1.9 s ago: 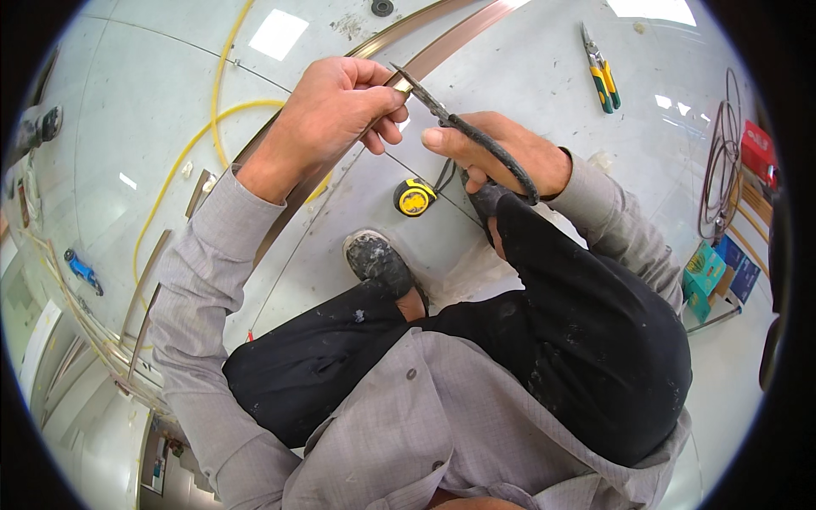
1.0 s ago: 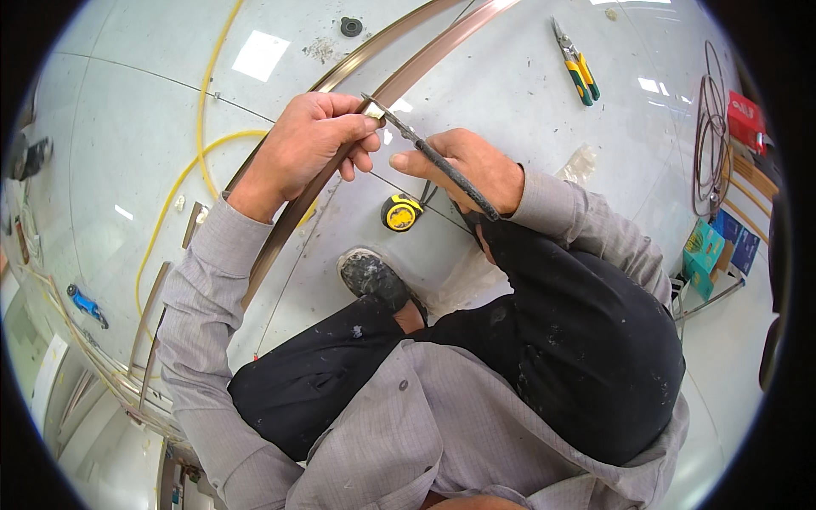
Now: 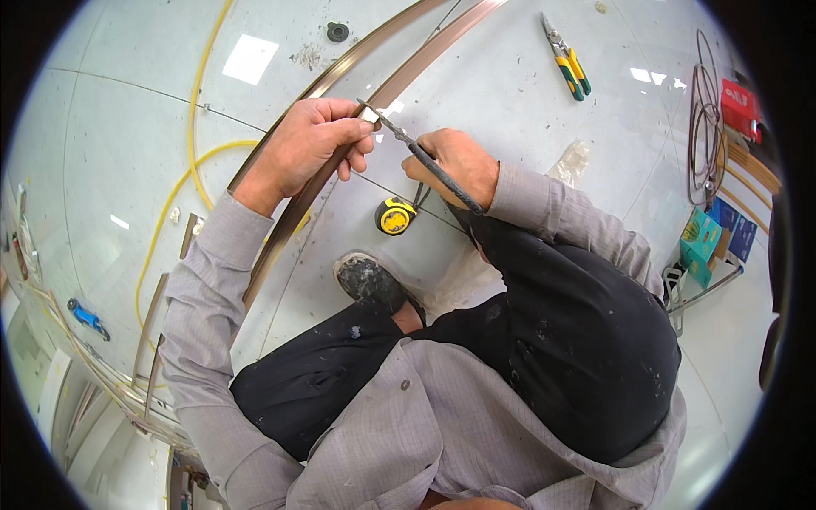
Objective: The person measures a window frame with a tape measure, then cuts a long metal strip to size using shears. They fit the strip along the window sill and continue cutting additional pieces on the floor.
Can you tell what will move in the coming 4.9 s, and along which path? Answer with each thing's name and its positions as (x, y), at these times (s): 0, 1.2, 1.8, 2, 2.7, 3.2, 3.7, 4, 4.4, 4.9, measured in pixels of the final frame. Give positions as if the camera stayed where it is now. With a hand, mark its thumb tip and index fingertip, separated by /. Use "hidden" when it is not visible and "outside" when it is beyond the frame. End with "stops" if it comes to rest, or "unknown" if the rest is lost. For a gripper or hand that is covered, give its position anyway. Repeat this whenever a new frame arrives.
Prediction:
black-handled metal shears: (416, 149) (416, 146) (433, 125) (440, 108) (379, 128) (404, 126) (414, 126) stops
long bronze metal trim strip: (315, 182) (311, 202) (274, 217) (260, 231) (220, 256) (200, 462) (211, 258) (188, 286) (180, 267) (189, 290)
bronze metal strip offcut: hidden hidden (460, 8) (460, 8) (460, 8) (460, 8) outside outside (470, 16) (470, 16)
left hand: (368, 123)/(370, 134) (374, 118)/(370, 143) (359, 129)/(364, 118) (346, 118)/(351, 114) (278, 98)/(294, 120) (287, 88)/(295, 116) (235, 94)/(263, 123) (183, 49)/(278, 112) (180, 19)/(286, 73) (275, 183)/(270, 102)
right hand: (410, 166)/(430, 174) (414, 163)/(433, 170) (406, 148)/(433, 152) (402, 148)/(444, 137) (357, 160)/(381, 133) (415, 135)/(417, 117) (472, 17)/(465, 6) (456, 16)/(448, 13) (362, 67)/(339, 43) (312, 51)/(266, 4)

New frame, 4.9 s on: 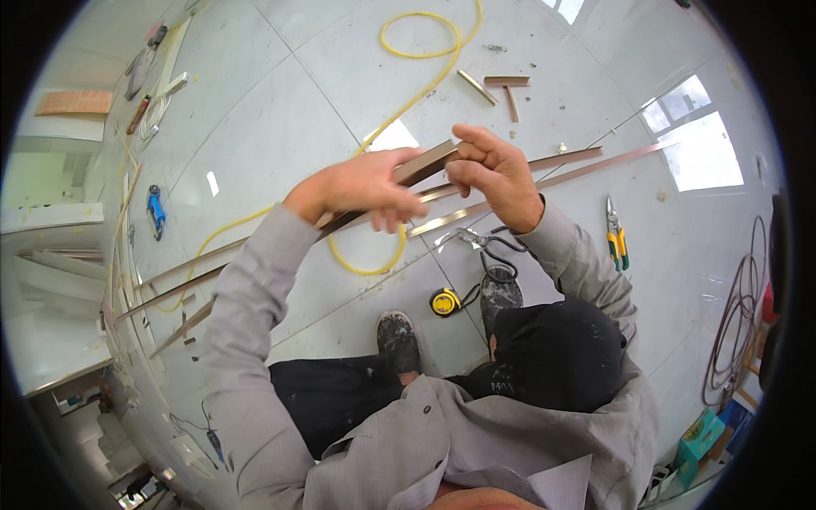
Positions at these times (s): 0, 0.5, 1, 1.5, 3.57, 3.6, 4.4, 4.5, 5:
long bronze metal trim strip: (329, 227) (296, 231) (304, 295) (324, 317) (232, 291) (229, 286) (157, 285) (164, 292) (197, 310)
left hand: (417, 206)/(427, 176) (263, 265)/(262, 235) (287, 336)/(275, 309) (318, 362)/(305, 339) (202, 343)/(213, 299) (198, 333)/(212, 293) (235, 306)/(253, 278) (240, 310)/(258, 282) (259, 321)/(268, 296)
right hand: (460, 164)/(450, 129) (491, 137)/(480, 103) (450, 158)/(433, 143) (409, 179)/(392, 170) (348, 226)/(343, 224) (350, 226)/(346, 219) (396, 234)/(382, 221) (400, 237)/(385, 224) (407, 246)/(398, 240)

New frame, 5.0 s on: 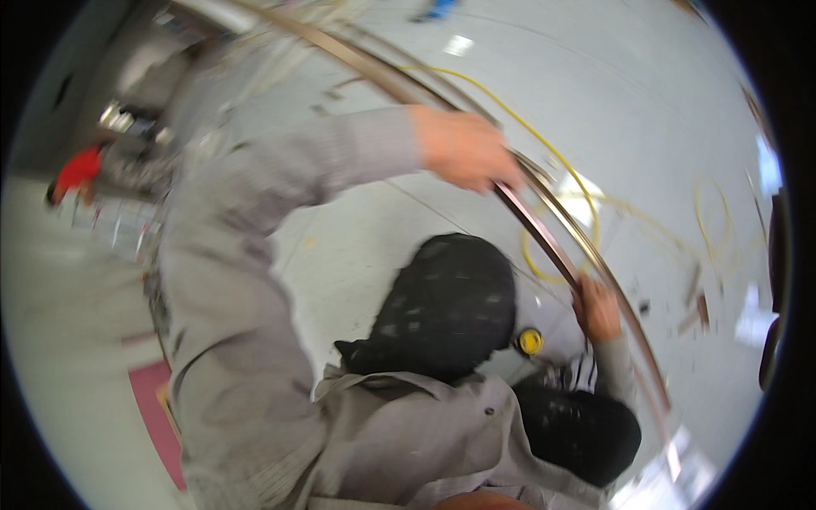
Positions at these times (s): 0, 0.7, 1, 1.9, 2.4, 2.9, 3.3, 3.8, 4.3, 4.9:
black-handled metal shears: (578, 372) (578, 372) (578, 372) (578, 372) (578, 372) (589, 353) (586, 358) (625, 367) (623, 353) (622, 352)
long bronze metal trim strip: (427, 105) (501, 206) (518, 228) (623, 289) (618, 269) (613, 257) (605, 256) (606, 289) (615, 329) (616, 328)
left hand: (476, 191)/(505, 190) (476, 202)/(506, 192) (481, 207)/(506, 204) (629, 308)/(635, 299) (607, 286)/(621, 260) (604, 259)/(603, 255) (591, 262)/(600, 248) (595, 306)/(610, 290) (624, 323)/(619, 319) (629, 326)/(619, 327)
right hand: (575, 292)/(579, 283) (613, 306)/(615, 288) (618, 280)/(610, 265) (603, 293)/(597, 288) (641, 278)/(626, 278) (576, 365)/(583, 359) (570, 372)/(580, 368) (608, 361)/(605, 358) (591, 369)/(616, 352) (594, 366)/(619, 349)

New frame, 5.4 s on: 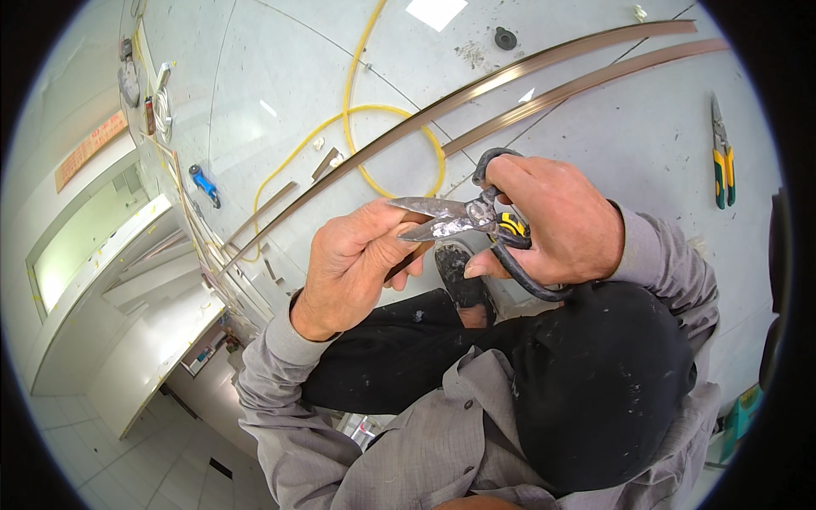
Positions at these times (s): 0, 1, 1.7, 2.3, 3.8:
black-handled metal shears: (482, 214) (484, 214) (484, 209) (571, 157) (603, 136)
long bronze metal trim strip: (405, 259) (408, 259) (417, 263) (372, 190) (360, 247)
left hand: (410, 229)/(433, 215) (415, 231)/(437, 216) (430, 235)/(448, 238) (414, 205)/(407, 145) (354, 260)/(350, 260)
right hand: (478, 273)/(503, 194) (474, 266)/(515, 199) (477, 269)/(510, 182) (571, 174)/(580, 153) (609, 17)/(607, 21)

